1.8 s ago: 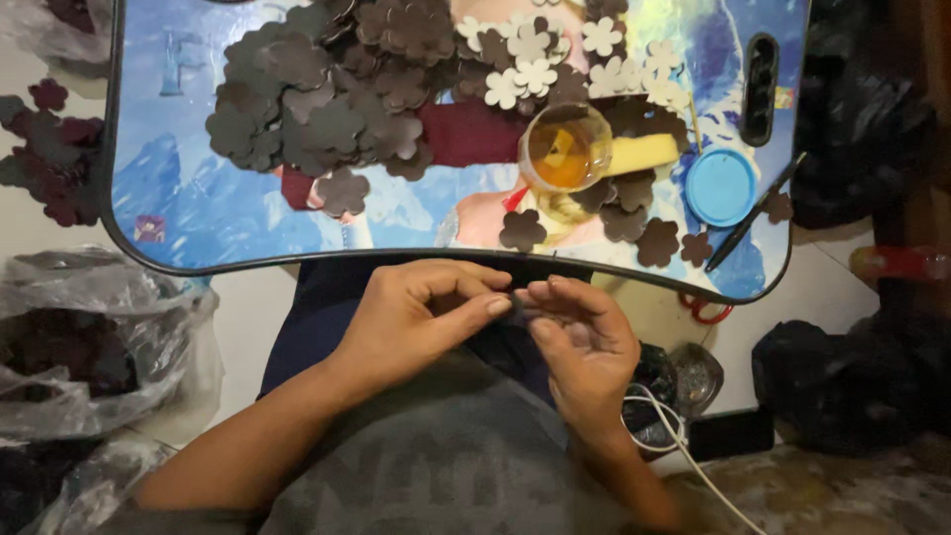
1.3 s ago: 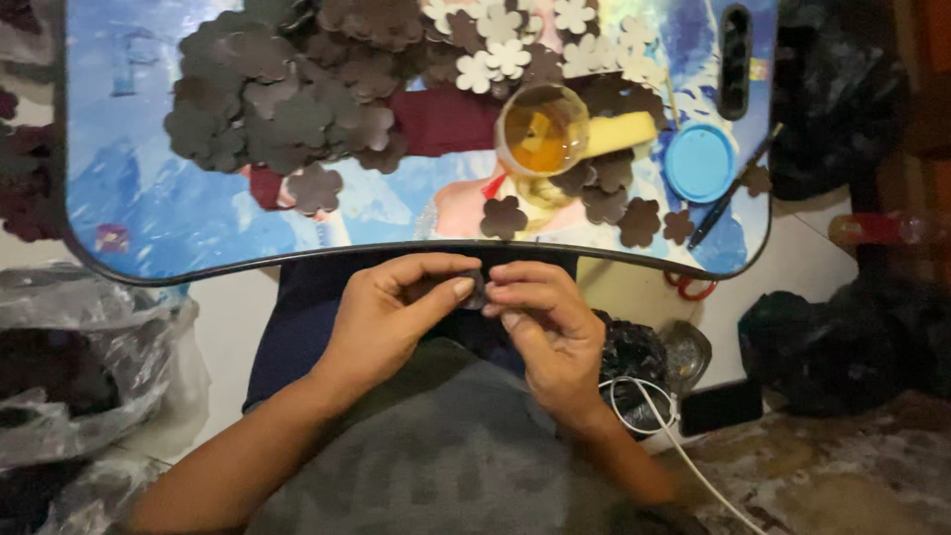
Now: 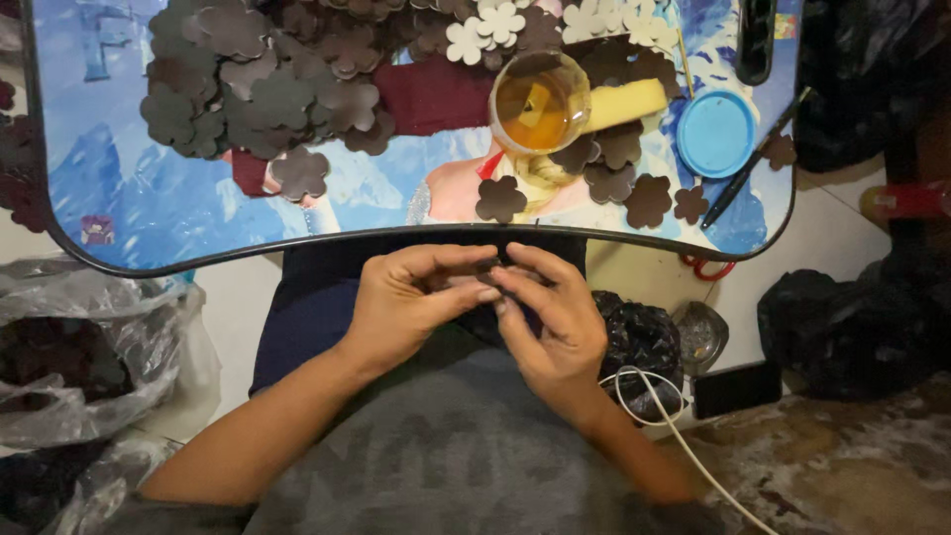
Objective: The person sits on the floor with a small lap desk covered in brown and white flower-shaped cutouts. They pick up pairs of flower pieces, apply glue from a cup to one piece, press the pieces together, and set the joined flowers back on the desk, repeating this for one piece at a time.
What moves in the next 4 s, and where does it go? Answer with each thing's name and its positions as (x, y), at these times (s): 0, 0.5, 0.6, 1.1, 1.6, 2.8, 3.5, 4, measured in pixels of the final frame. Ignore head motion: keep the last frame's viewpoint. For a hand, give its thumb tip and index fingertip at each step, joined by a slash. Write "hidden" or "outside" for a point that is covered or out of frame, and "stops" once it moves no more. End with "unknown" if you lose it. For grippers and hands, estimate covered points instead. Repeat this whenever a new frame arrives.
small dark folded flower piece: (489, 276) hidden hidden hidden (475, 254) (500, 275) (503, 288) (504, 298)
left hand: (482, 291)/(490, 252) (496, 320)/(508, 305) (497, 321)/(508, 310) (504, 318)/(513, 311) (481, 264)/(480, 249) (487, 284)/(508, 255) (498, 300)/(508, 270) (504, 316)/(508, 271)
right hand: (504, 300)/(501, 275) (511, 324)/(515, 318) (511, 326)/(516, 325) (510, 339)/(518, 339) (605, 290)/(571, 260) (560, 298)/(518, 269) (505, 316)/(511, 299) (507, 318)/(518, 308)

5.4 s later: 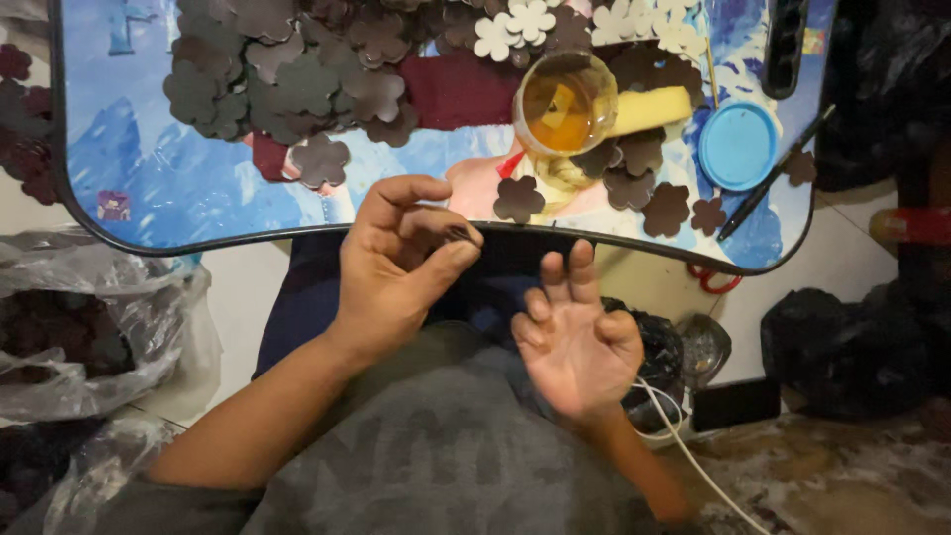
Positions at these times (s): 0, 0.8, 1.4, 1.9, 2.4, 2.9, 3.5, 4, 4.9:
small dark folded flower piece: (456, 235) (522, 269) (539, 272) (552, 274) (601, 295) (838, 238) (868, 193) (810, 279) (810, 279)
left hand: (468, 250)/(452, 209) (509, 285)/(518, 263) (500, 247)/(490, 225) (534, 286)/(542, 262) (568, 300)/(591, 262) (503, 186)/(518, 158) (525, 172)/(532, 123) (541, 178)/(551, 115) (456, 240)/(508, 180)
right hand: (607, 323)/(580, 246) (572, 346)/(541, 273) (558, 343)/(547, 258) (577, 340)/(603, 282) (599, 308)/(653, 278) (820, 250)/(904, 238) (843, 205)/(937, 165) (857, 232)/outside (822, 272)/(905, 248)

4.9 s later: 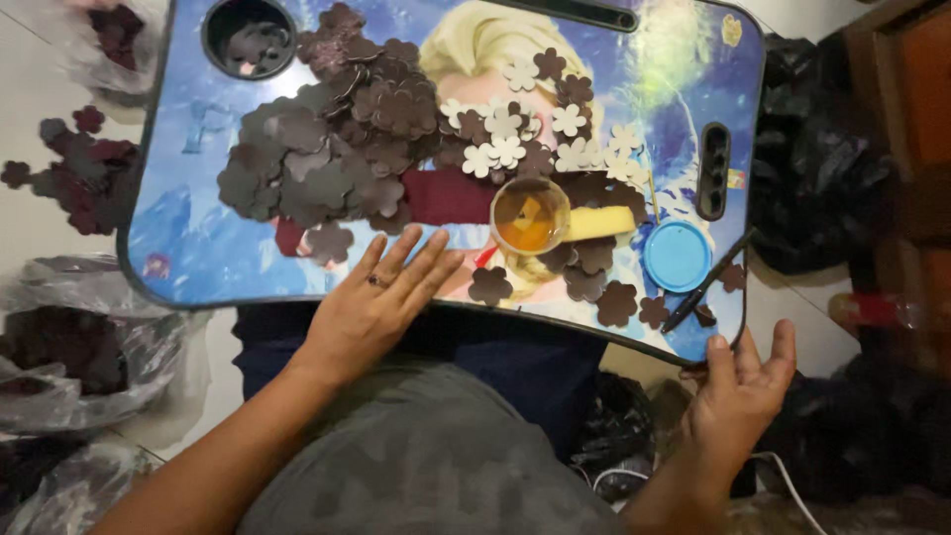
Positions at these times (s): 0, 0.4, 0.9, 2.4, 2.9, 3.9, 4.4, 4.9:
clear plastic glue cup: (529, 215) (529, 215) (529, 215) (529, 215) (529, 215) (521, 242) (516, 252) (505, 251)
left hand: (414, 293)/(454, 250) (385, 339)/(433, 288) (432, 267)/(452, 195) (474, 173)/(482, 148) (435, 264)/(444, 229) (424, 270)/(428, 224) stops
right hand: (718, 342)/(784, 326) (736, 389)/(849, 367) (594, 258)/(659, 190) (478, 273)/(520, 239) (485, 319)/(534, 289) (533, 240)/(570, 177) (486, 274)/(500, 245) (481, 317)/(518, 275)

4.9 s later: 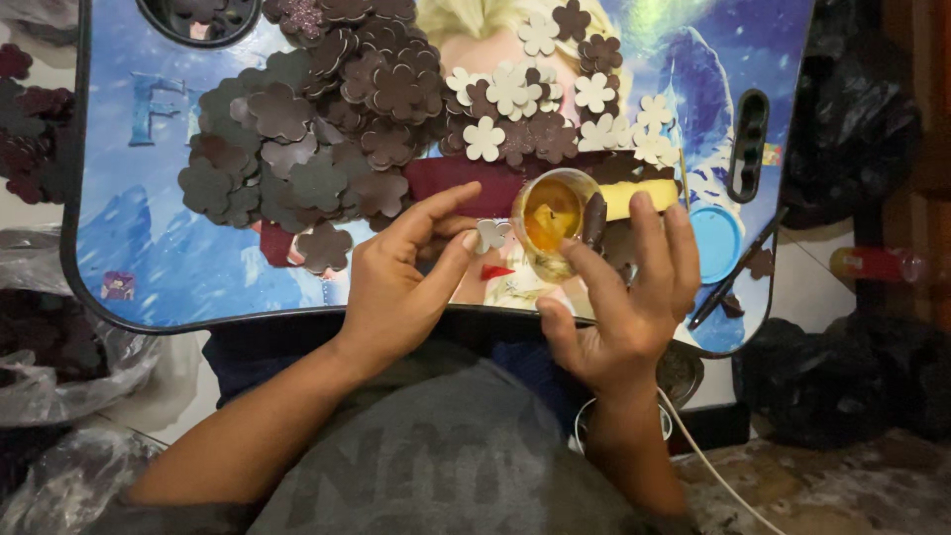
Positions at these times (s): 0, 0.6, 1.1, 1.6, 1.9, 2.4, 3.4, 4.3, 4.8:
small white-backed brown flower cutout: (489, 236) (494, 251) (505, 295) (502, 295) (504, 307) (506, 312) (506, 312) (470, 317) (475, 322)
large brown flower cutout: hidden (392, 215) (392, 215) (392, 215) (392, 215) (392, 215) (386, 237) (392, 261) (403, 253)
left hand: (471, 239)/(470, 188) (473, 249)/(474, 194) (480, 286)/(483, 215) (478, 284)/(480, 213) (480, 292)/(488, 224) (457, 316)/(460, 284) (367, 232)/(356, 223) (340, 233)/(351, 181) (408, 270)/(416, 240)
right hand: (540, 292)/(576, 243) (570, 373)/(557, 327) (535, 331)/(511, 295) (539, 327)/(514, 294) (557, 326)/(564, 304) (527, 326)/(602, 293) (527, 326)/(595, 288) (491, 327)/(541, 266) (497, 330)/(548, 271)

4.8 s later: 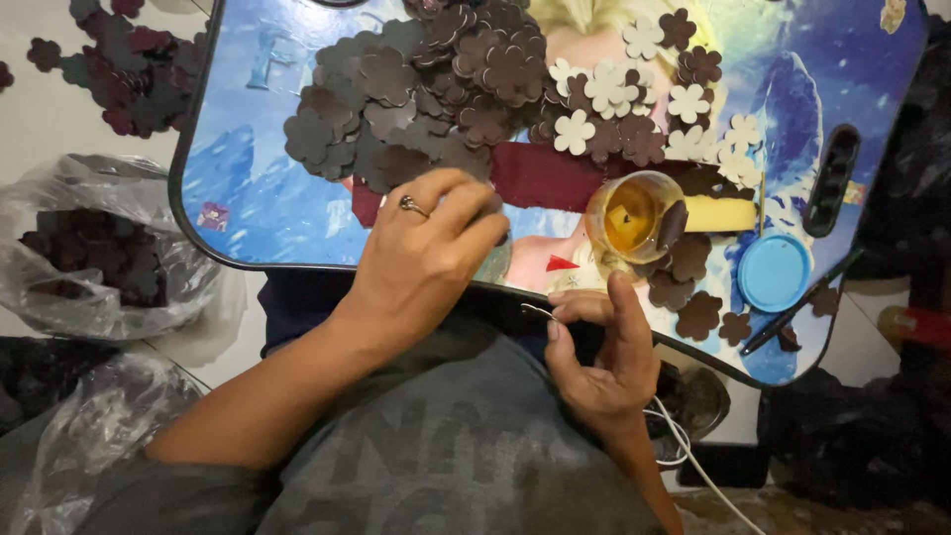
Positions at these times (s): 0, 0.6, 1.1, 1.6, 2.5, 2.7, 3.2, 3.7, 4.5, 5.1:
small white-backed brown flower cutout: (538, 311) (539, 312) (536, 315) (536, 319) (555, 327) (557, 330) (549, 334) (554, 328) (546, 313) (551, 314)
large brown flower cutout: (483, 231) (491, 226) (490, 230) (504, 239) (556, 315) (554, 321) (548, 330) (551, 325) (545, 311) (551, 316)
left hand: (483, 249)/(496, 221) (476, 238)/(484, 198) (477, 230)/(474, 211) (482, 244)/(469, 224) (536, 300)/(556, 251) (535, 303)/(555, 249) (531, 302)/(556, 253) (532, 292)/(555, 253) (533, 317)/(540, 249) (540, 312)/(540, 235)
right hand: (555, 323)/(625, 270) (554, 324)/(621, 273) (551, 327)/(614, 276) (552, 333)/(626, 276) (580, 332)/(642, 245) (581, 333)/(645, 243) (573, 337)/(637, 242) (577, 332)/(645, 242) (601, 322)/(675, 244) (570, 328)/(638, 245)

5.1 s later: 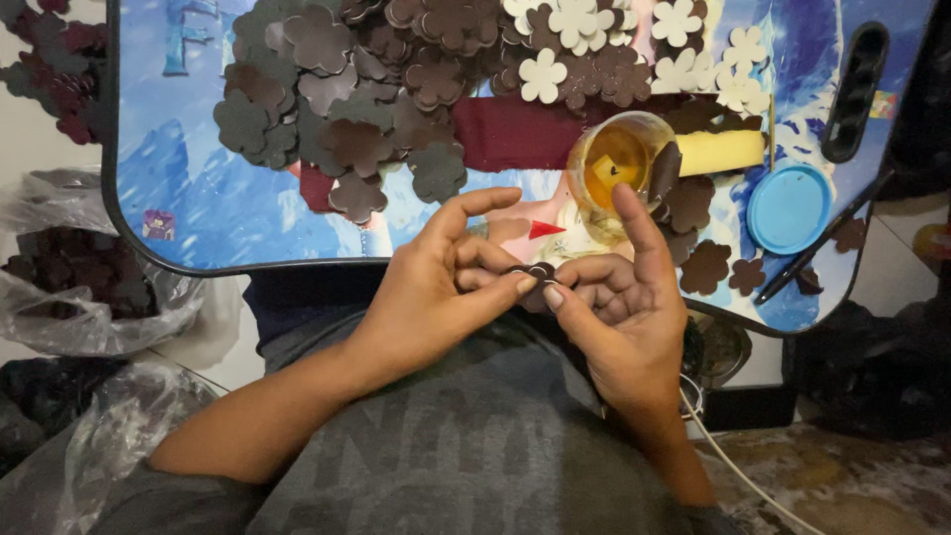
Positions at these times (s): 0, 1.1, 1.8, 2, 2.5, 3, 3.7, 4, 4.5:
small white-backed brown flower cutout: (536, 282) (542, 279) (541, 277) (541, 277) (542, 285) (552, 267) (550, 279) (560, 288) (558, 299)
large brown flower cutout: (536, 285) (542, 280) (539, 278) (539, 278) (540, 286) (551, 265) (549, 277) (558, 288) (555, 299)
left hand: (522, 283)/(515, 197) (524, 295)/(519, 198) (522, 285)/(520, 207) (519, 282)/(523, 211) (519, 285)/(521, 201) (524, 277)/(508, 193) (529, 285)/(521, 214) (543, 295)/(542, 226) (540, 299)/(548, 236)
right hand: (559, 295)/(627, 195) (566, 287)/(632, 192) (565, 292)/(632, 192) (565, 291)/(633, 191) (566, 291)/(626, 195) (582, 301)/(667, 199) (594, 296)/(665, 196) (564, 307)/(648, 199) (582, 297)/(651, 196)

